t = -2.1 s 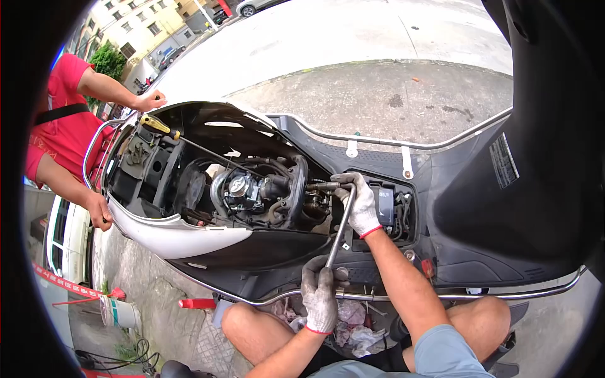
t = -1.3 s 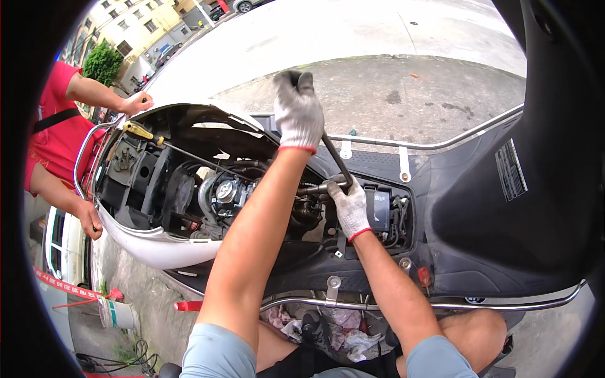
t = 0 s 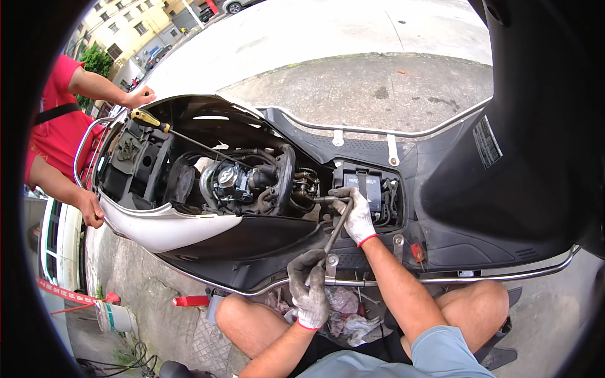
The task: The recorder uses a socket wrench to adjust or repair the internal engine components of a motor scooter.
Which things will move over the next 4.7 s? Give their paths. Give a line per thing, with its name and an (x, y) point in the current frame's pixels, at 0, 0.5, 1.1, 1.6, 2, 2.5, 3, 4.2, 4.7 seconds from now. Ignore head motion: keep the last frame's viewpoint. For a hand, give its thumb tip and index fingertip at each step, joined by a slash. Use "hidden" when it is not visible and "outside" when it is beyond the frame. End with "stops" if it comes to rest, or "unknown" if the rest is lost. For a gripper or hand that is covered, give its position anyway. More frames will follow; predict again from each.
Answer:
L-shaped metal socket wrench: (337, 230) (339, 230) (342, 167) (326, 209) (333, 230) (334, 181) (348, 163) (336, 194) (318, 174)
left hand: (317, 266)/(313, 256) (329, 270)/(324, 258) (341, 123)/(336, 130) (306, 214)/(307, 208) (317, 273)/(312, 260) (311, 151)/(315, 149) (347, 117)/(347, 125) (330, 233)/(331, 223) (272, 146)/(293, 151)
right hand: (335, 202)/(336, 195) (333, 202)/(334, 194) (326, 200)/(331, 197) (338, 196)/(340, 193) (333, 199)/(334, 195) (335, 194)/(336, 193) (340, 196)/(343, 194) (329, 168)/(328, 164) (328, 165)/(329, 163)

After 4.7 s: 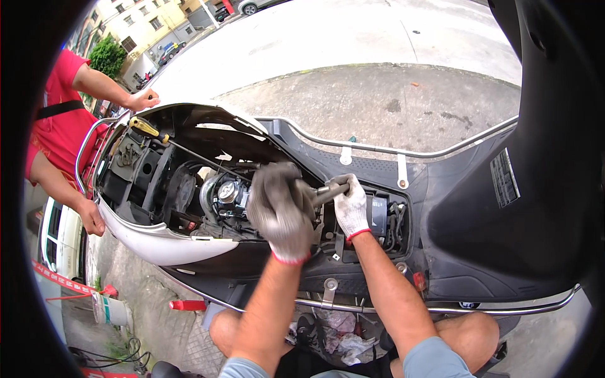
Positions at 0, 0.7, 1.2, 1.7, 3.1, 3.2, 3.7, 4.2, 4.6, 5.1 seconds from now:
L-shaped metal socket wrench: (323, 198) (338, 140) (337, 185) (330, 236) (341, 184) (331, 199) (330, 214) (335, 169) (344, 156) (321, 197)
left hand: (272, 173)/(295, 177) (331, 76)/(334, 86) (313, 122)/(322, 130) (286, 243)/(291, 239) (321, 120)/(330, 128) (298, 151)/(309, 159) (286, 196)/(299, 199) (310, 103)/(318, 111) (337, 94)/(335, 98) (270, 132)/(286, 136)
right hand: (334, 185)/(336, 182) (337, 184)/(339, 184) (349, 205)/(349, 205) (342, 217)/(341, 213) (351, 205)/(353, 205) (348, 201)/(350, 199) (345, 197)/(344, 193) (343, 193)/(344, 191) (341, 195)/(343, 195) (338, 205)/(342, 202)

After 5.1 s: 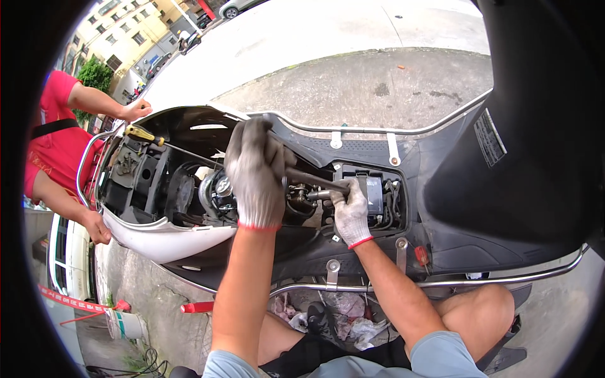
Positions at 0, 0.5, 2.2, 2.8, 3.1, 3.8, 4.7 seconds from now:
L-shaped metal socket wrench: (312, 180) (315, 221) (325, 177) (319, 173) (322, 168) (331, 140) (317, 192)
left hand: (255, 120)/(271, 122) (257, 233)/(269, 230) (288, 130)/(297, 133) (277, 128)/(286, 130) (286, 116)/(293, 118) (315, 80)/(319, 85) (262, 179)/(273, 177)
right hand: (332, 189)/(336, 186) (327, 196)/(324, 191) (346, 185)/(348, 183) (337, 180)/(335, 178) (337, 176)/(335, 174) (339, 176)/(340, 177) (329, 175)/(327, 171)

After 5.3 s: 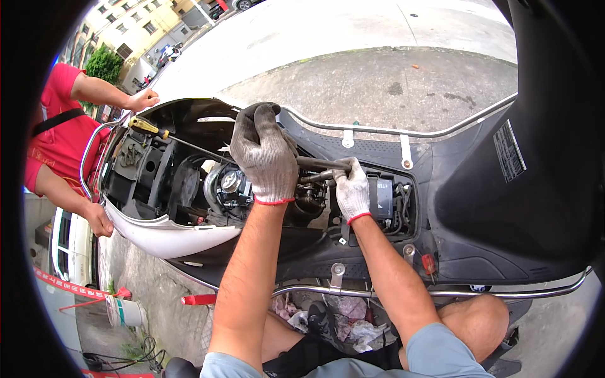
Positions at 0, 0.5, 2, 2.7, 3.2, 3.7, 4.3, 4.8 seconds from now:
L-shaped metal socket wrench: (316, 163) (319, 141) (355, 127) (352, 124) (352, 126) stops
left hand: (264, 106)/(274, 112) (284, 71)/(293, 79) (151, 108)/(148, 103) (152, 107)/(148, 107) (153, 106)/(150, 102) (149, 112)/(148, 106) stops
right hand: (336, 169)/(336, 166) (337, 165)/(340, 164) (358, 166)/(355, 167) (355, 169)/(354, 170) stops

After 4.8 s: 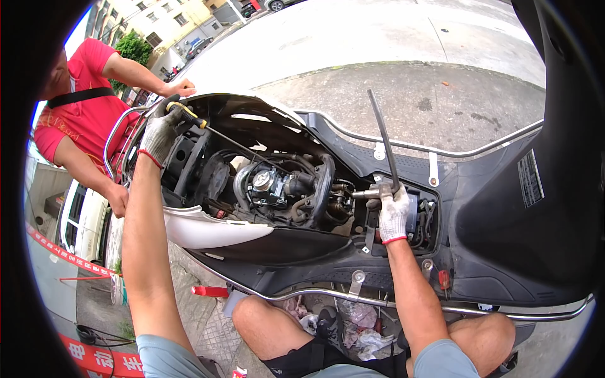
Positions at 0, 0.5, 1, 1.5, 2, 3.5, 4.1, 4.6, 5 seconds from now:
L-shaped metal socket wrench: (388, 143) (387, 143) (387, 143) (386, 143) (406, 130) (417, 152) (400, 139) (396, 134) (380, 135)
long yellow-handled screwdriver: (221, 135) (220, 136) (221, 136) (194, 119) (81, 291) hidden hidden hidden hidden
left hand: (180, 102)/(182, 97) (180, 105)/(181, 101) (180, 103)/(181, 103) (151, 93)/(152, 95) unknown
right hand: (384, 183)/(383, 185) (384, 183)/(383, 185) (384, 183)/(382, 184) (385, 184)/(384, 185) (406, 180)/(404, 179) (412, 192)/(409, 196) (398, 180)/(395, 185) (395, 176)/(393, 180) (387, 177)/(384, 181)

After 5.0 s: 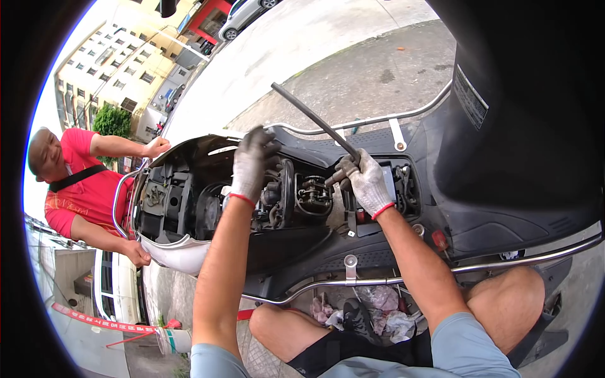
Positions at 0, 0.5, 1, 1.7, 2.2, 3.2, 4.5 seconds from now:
L-shaped metal socket wrench: (321, 124) (297, 143) (292, 165) (303, 137) (309, 136) (317, 132) (328, 181)
left hand: (261, 130)/(263, 128) (243, 128)/(250, 123) (238, 149)/(249, 142) (254, 89)/(263, 90) (255, 86)/(268, 89) (273, 78)/(283, 82) (269, 140)/(281, 142)
right hand: (343, 159)/(343, 164) (327, 167)/(330, 169) (326, 166)/(327, 167) (337, 146)/(334, 161) (343, 146)/(339, 161) (329, 163)/(335, 164) (346, 190)/(350, 187)

